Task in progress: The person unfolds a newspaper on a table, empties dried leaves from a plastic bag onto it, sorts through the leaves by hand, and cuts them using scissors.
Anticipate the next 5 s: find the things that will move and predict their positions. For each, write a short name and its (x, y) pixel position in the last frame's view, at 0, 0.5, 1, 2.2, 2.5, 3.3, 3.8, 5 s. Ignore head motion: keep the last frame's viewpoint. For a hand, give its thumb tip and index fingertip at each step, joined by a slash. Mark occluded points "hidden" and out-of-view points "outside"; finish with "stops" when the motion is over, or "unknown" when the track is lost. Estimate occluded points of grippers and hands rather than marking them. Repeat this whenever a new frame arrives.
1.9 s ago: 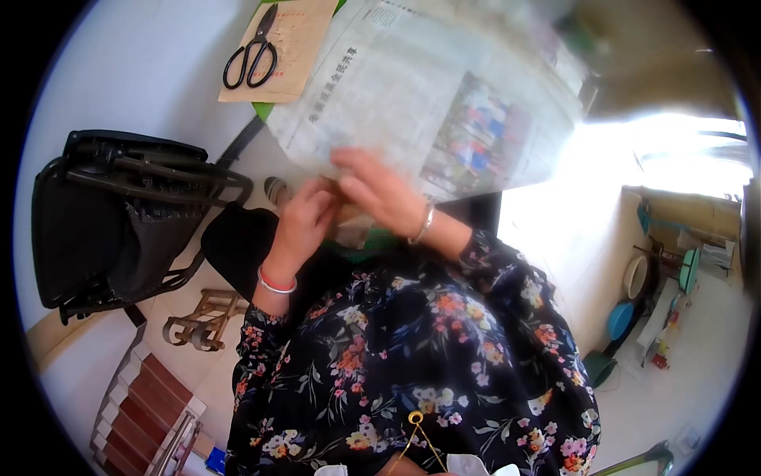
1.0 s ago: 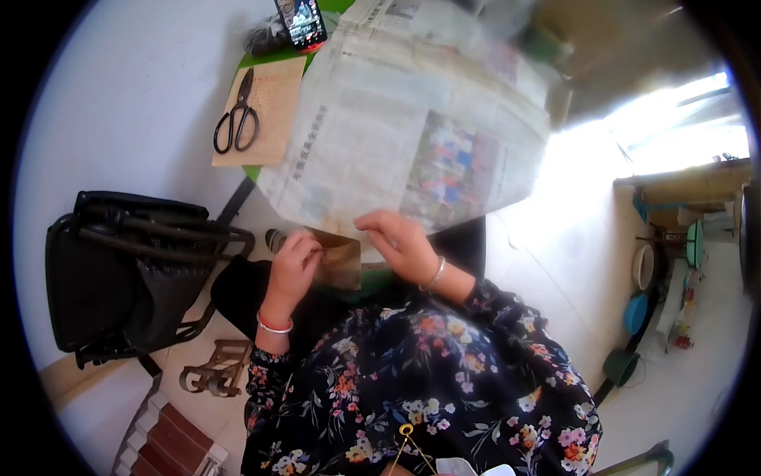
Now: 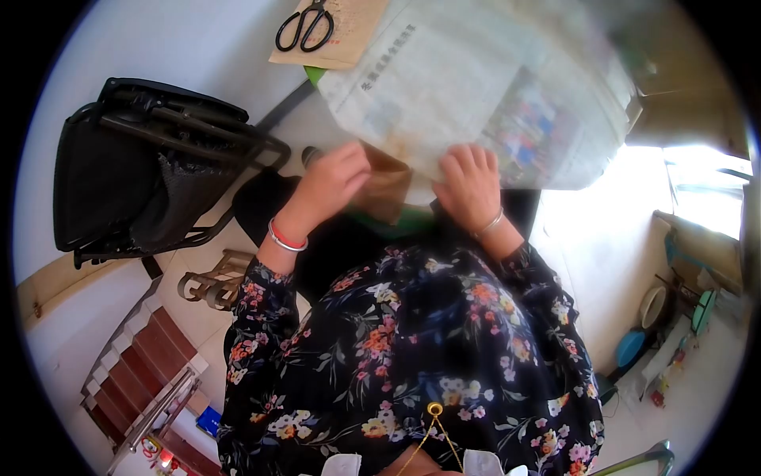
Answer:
newspaper sheet: (476, 86) (493, 66) (479, 77) stops
brown paper bag: (382, 187) (381, 187) (381, 184) (311, 164) (345, 197) (341, 218) (375, 201) (389, 138)
left hand: (365, 173)/(362, 170) (359, 177)/(357, 172) (360, 176)/(358, 171) (303, 209)/(301, 207) (319, 258)/(315, 249) (337, 249)/(316, 197) (361, 232)/(361, 210) (363, 230)/(365, 223)
right hand: (443, 178)/(445, 163) (487, 124)/(488, 121) (433, 155)/(434, 144) (401, 214)/(392, 192) (362, 221)/(346, 181) (384, 220)/(370, 215) (401, 210)/(395, 184) (427, 224)/(414, 193)

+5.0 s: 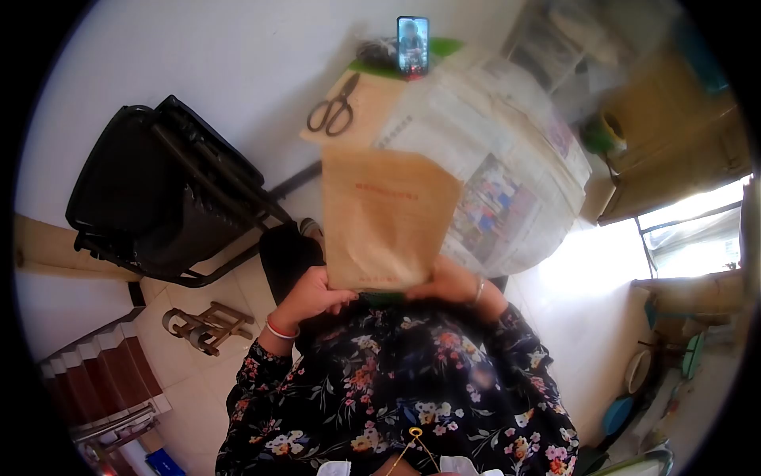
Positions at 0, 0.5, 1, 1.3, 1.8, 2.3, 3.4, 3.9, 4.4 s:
newspaper sheet: (490, 164) (490, 164) (490, 164) (490, 164) (490, 164) (490, 164) (452, 169) (461, 172) (456, 174)
brown paper bag: (384, 220) (432, 173) (512, 23) (437, 22) (420, 19) hidden (419, 11) stops
left hand: (353, 295)/(356, 289) (386, 244)/(391, 235) (342, 220)/(347, 216) (330, 221)/(334, 217) (337, 210)/(341, 205) (339, 207)/(339, 195) (340, 177)/(327, 167) (338, 180)/(328, 177) (338, 146)/(338, 136)
right hand: (409, 295)/(399, 269) (444, 246)/(439, 224) (503, 60)/(499, 60) (467, 49)/(469, 51) (440, 40)/(443, 44) (503, 71)/(495, 61) (524, 267)/(512, 263) (537, 254)/(524, 242) (536, 227)/(529, 222)

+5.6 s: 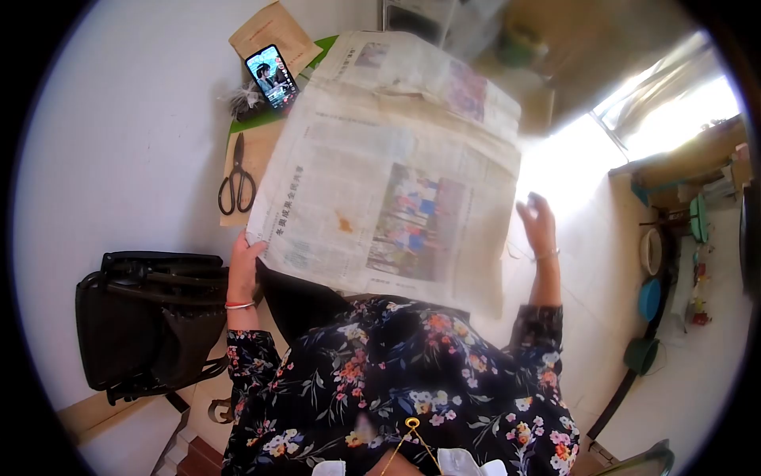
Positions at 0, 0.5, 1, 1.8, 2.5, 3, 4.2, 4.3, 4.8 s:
newspaper sheet: (392, 173) (389, 174) (391, 181) (374, 176) (398, 182) (394, 193) (376, 166) (374, 161) (389, 172)
left hand: (263, 242)/(263, 224) (263, 246)/(264, 231) (256, 242)/(256, 225) (134, 148)/(142, 128) (262, 204)/(266, 189) (262, 207)/(267, 194) (285, 210)/(287, 200) (291, 221)/(292, 213) (299, 231)/(300, 224)
right hand: (517, 205)/(527, 193) (477, 139)/(480, 123) (501, 109)/(497, 99) (511, 84)/(504, 76) (495, 117)/(497, 115) (559, 189)/(545, 189) (479, 236)/(473, 229) (488, 225)/(483, 218) (549, 182)/(549, 179)

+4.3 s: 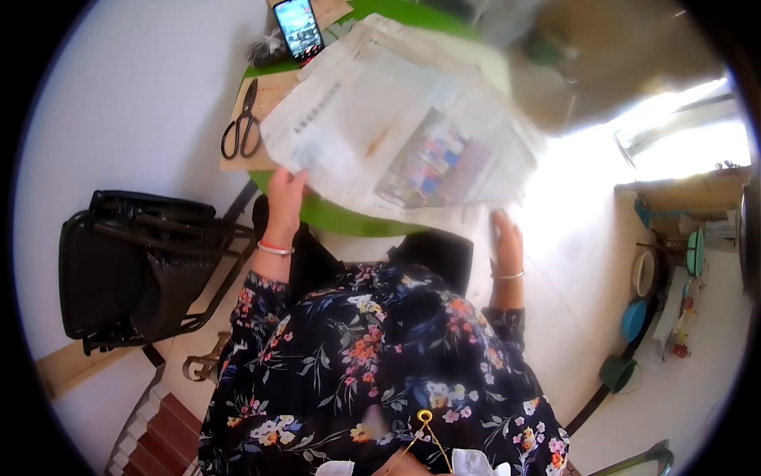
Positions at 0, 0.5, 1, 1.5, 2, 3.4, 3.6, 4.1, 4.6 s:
newspaper sheet: (404, 131) (414, 145) (420, 151) (411, 144) (406, 139) stops
clear plastic bag of dried leaves: (266, 50) (266, 50) (266, 50) (266, 50) (266, 50) (364, 233) (358, 243) (388, 211) (378, 205)
left hand: (307, 172)/(309, 164) (311, 184)/(313, 176) (319, 191)/(317, 184) (292, 208)/(299, 209) (325, 230)/(330, 223) (340, 235)/(312, 203) (379, 263)/(369, 224) (369, 200)/(382, 190) (360, 223)/(355, 214)
right hand: (496, 217)/(492, 210) (555, 193)/(554, 189) (532, 168)/(537, 167) (518, 183)/(522, 172) (346, 71)/(333, 55) (372, 214)/(371, 209) (372, 249)/(369, 245) (438, 212)/(437, 207) (402, 215)/(398, 207)

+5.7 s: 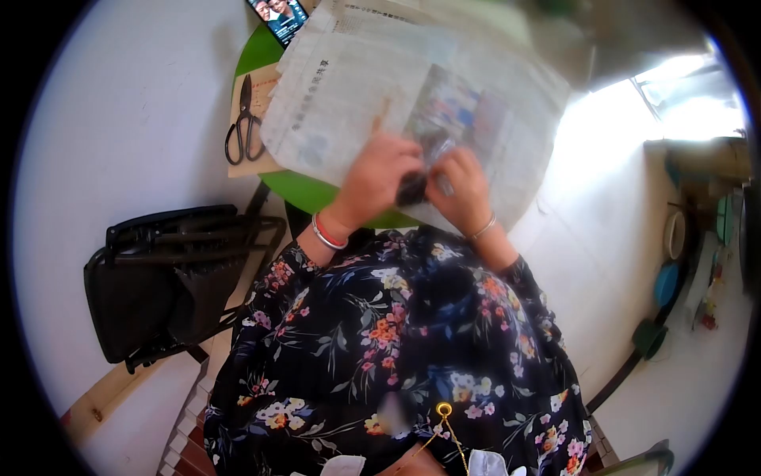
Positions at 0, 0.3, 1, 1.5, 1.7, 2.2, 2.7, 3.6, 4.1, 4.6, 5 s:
clear plastic bag of dried leaves: (422, 176) (407, 197) (407, 183) (418, 174) (415, 178) (411, 185) (414, 185) (410, 200) (410, 202) stops
left hand: (401, 162)/(415, 154) (407, 174)/(417, 167) (410, 172)/(408, 169) (416, 172)/(419, 167) (415, 176)/(416, 173) (413, 180)/(416, 172) (417, 181)/(414, 173) (409, 189)/(406, 181) (414, 187)/(411, 181) (412, 184)/(411, 175) (408, 183)/(405, 175)
right hand: (436, 174)/(439, 171) (427, 186)/(429, 178) (423, 178)/(429, 176) (426, 172)/(431, 167) (427, 176)/(433, 170) (435, 176)/(437, 175) (428, 176)/(432, 174) (426, 186)/(430, 181) (430, 185)/(432, 180) (426, 182)/(429, 179) (416, 183)/(423, 178)

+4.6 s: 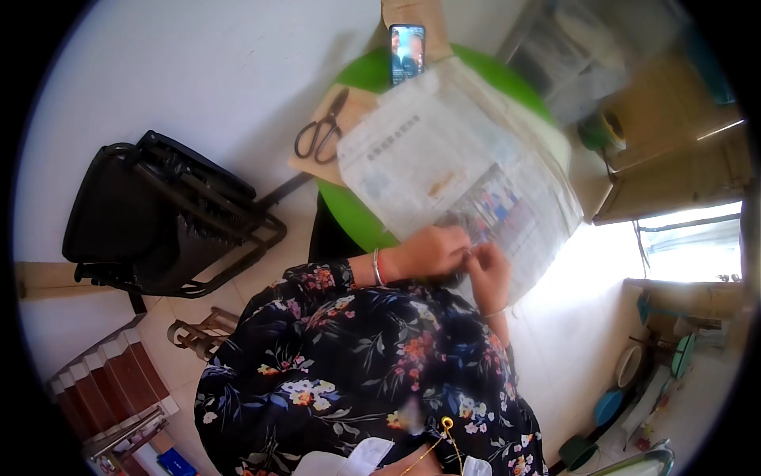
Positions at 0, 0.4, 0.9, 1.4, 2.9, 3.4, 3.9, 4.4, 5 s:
clear plastic bag of dried leaves: (459, 262) (454, 266) (464, 259) (459, 245) (468, 242) (464, 243) (457, 202) (463, 185) (482, 177)
left hand: (463, 253)/(465, 246) (459, 251)/(459, 244) (455, 256)/(459, 249) (464, 210)/(463, 214) (457, 223)/(453, 217) (445, 207)/(440, 207) (442, 163)/(437, 165) (419, 178)/(411, 158) (454, 143)/(451, 140)
right hand: (469, 256)/(472, 255) (462, 254)/(467, 252) (485, 249)/(481, 252) (504, 245)/(505, 237) (486, 241)/(491, 236) (516, 230)/(515, 232) (518, 199)/(513, 193) (487, 233)/(497, 219) (521, 188)/(525, 188)

